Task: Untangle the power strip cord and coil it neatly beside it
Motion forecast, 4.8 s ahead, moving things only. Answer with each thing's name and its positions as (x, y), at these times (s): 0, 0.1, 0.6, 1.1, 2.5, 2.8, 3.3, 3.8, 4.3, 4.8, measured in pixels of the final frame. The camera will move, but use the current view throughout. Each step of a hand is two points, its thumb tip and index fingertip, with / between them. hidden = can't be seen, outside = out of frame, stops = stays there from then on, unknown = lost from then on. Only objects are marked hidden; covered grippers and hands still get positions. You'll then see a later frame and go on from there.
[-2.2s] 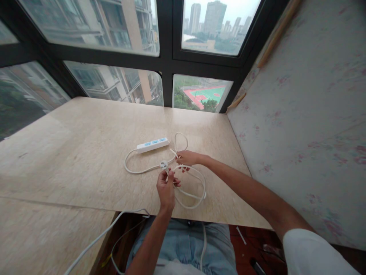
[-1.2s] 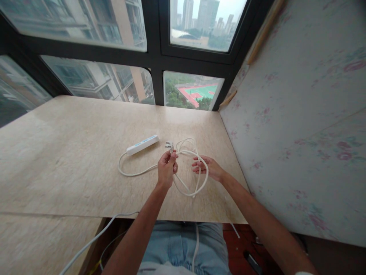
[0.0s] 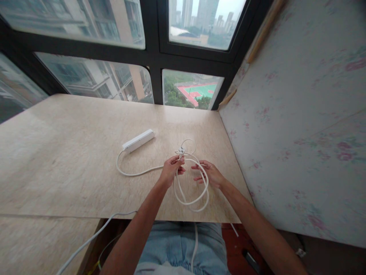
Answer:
white power cord with plug: (190, 174) (190, 174) (190, 174) (191, 175) (194, 175) (192, 170) (193, 166) (189, 165) (187, 169) (187, 173)
left hand: (186, 158)/(184, 158) (185, 158)/(184, 158) (188, 161)/(187, 160) (194, 165)/(194, 160) (202, 165)/(202, 165) (186, 158)/(194, 164) (189, 178)/(188, 175) (176, 167)/(177, 164) (171, 162)/(178, 165) (172, 165)/(175, 165)
right hand: (198, 167)/(197, 165) (197, 167)/(197, 167) (201, 166)/(198, 166) (198, 168)/(196, 157) (201, 170)/(200, 167) (205, 164)/(208, 171) (208, 165)/(208, 170) (201, 174)/(201, 177) (198, 179)/(200, 173) (201, 181)/(201, 181)

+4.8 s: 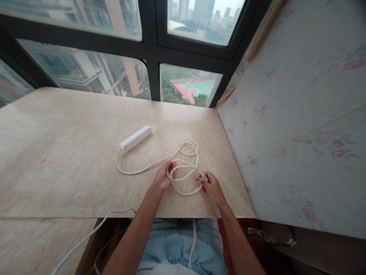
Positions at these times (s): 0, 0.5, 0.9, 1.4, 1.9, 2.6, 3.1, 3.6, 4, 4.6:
white power cord with plug: (186, 170) (188, 170) (191, 166) (190, 165) (189, 168) (197, 174) (198, 174) (197, 172) (198, 168) (203, 166)
left hand: (171, 162)/(173, 163) (170, 165)/(175, 162) (179, 169)/(181, 166) (179, 169)/(179, 167) (181, 177)/(183, 177) (195, 158)/(202, 172) (191, 163)/(187, 167) (187, 165)/(188, 163) (196, 174)/(192, 164) (206, 179)/(202, 176)
right hand: (200, 178)/(200, 178) (203, 176)/(202, 177) (202, 176)/(203, 179) (191, 181)/(192, 183) (195, 182)/(195, 181) (210, 186)/(207, 185) (211, 190)/(211, 190) (211, 189)/(210, 188) (210, 182)/(207, 181) (211, 179)/(209, 182)

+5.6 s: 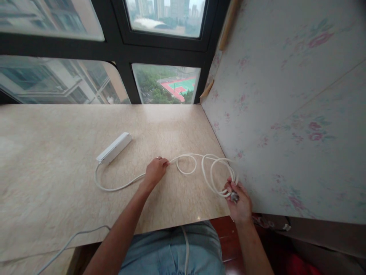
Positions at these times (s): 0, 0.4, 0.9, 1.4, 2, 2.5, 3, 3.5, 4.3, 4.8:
white power cord with plug: (213, 170) (227, 162) (211, 169) (200, 190) (219, 162) (201, 160) (193, 163) (188, 165) (185, 167) (182, 167)
left hand: (167, 163)/(168, 163) (135, 161)/(135, 162) (126, 172)/(126, 160) (182, 162)/(180, 148) (183, 160)/(177, 165) (173, 160)/(174, 162) (178, 158)/(180, 158) (175, 163)/(170, 160) (183, 181)/(180, 176) (174, 172)/(175, 174)
right hand: (232, 184)/(228, 181) (236, 178)/(235, 176) (225, 181)/(223, 178) (223, 202)/(217, 198) (241, 174)/(237, 170) (207, 173)/(209, 172) (190, 173)/(189, 172) (184, 172)/(184, 169) (181, 173)/(178, 165) (184, 175)/(181, 174)

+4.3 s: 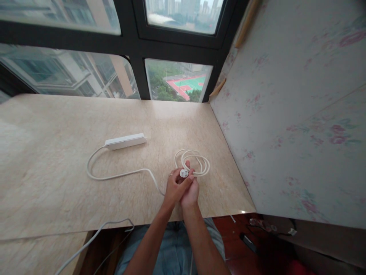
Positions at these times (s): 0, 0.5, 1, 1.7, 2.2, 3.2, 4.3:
left hand: (191, 176)/(188, 172) (183, 167)/(183, 170) (181, 165)/(181, 168) (181, 169)/(180, 172) (181, 166)/(180, 171) (179, 165)/(179, 169) (178, 157)/(180, 163)
right hand: (189, 169)/(186, 161) (191, 171)/(188, 170) (189, 171)/(186, 168) (185, 175)/(184, 172) (188, 178)/(183, 179) (192, 155)/(190, 153) (188, 153)/(192, 155)

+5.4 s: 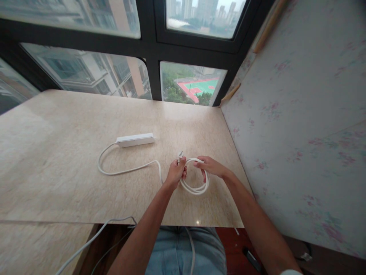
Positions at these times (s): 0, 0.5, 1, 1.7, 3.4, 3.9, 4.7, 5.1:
white power cord with plug: (194, 176) (196, 179) (199, 182) (200, 185) (203, 174) (225, 155) (239, 155) (237, 142)
left hand: (187, 156)/(185, 165) (189, 163)/(192, 165) (200, 166)/(203, 161) (199, 172)/(202, 169) unknown
right hand: (193, 164)/(194, 167) (202, 167)/(202, 172) (205, 169)/(204, 173) (195, 171)/(195, 162) (217, 160)/(219, 165) (248, 157)/(246, 165) (269, 157)/(266, 162) (255, 147)/(255, 148)

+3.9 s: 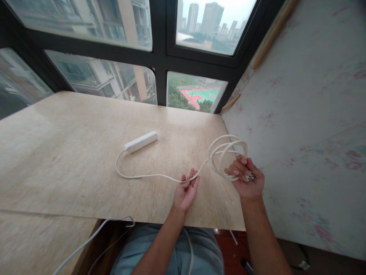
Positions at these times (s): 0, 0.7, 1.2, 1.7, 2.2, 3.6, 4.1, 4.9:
white power cord with plug: (225, 157) (238, 158) (237, 146) (230, 146) (204, 155) (195, 160) (195, 160) (199, 157)
left hand: (189, 180)/(187, 178) (179, 170)/(175, 182) (191, 192)/(186, 194) (193, 171)/(186, 172) (191, 161)/(195, 162) (199, 166)/(197, 167) (196, 167)/(195, 168) (201, 171)/(194, 165)
right hand: (246, 159)/(245, 167) (265, 160)/(262, 164) (253, 152)/(253, 153) (247, 154)/(248, 156) (218, 161)/(218, 163) (199, 167)/(197, 166) (197, 168)/(197, 173) (198, 168)/(195, 179)

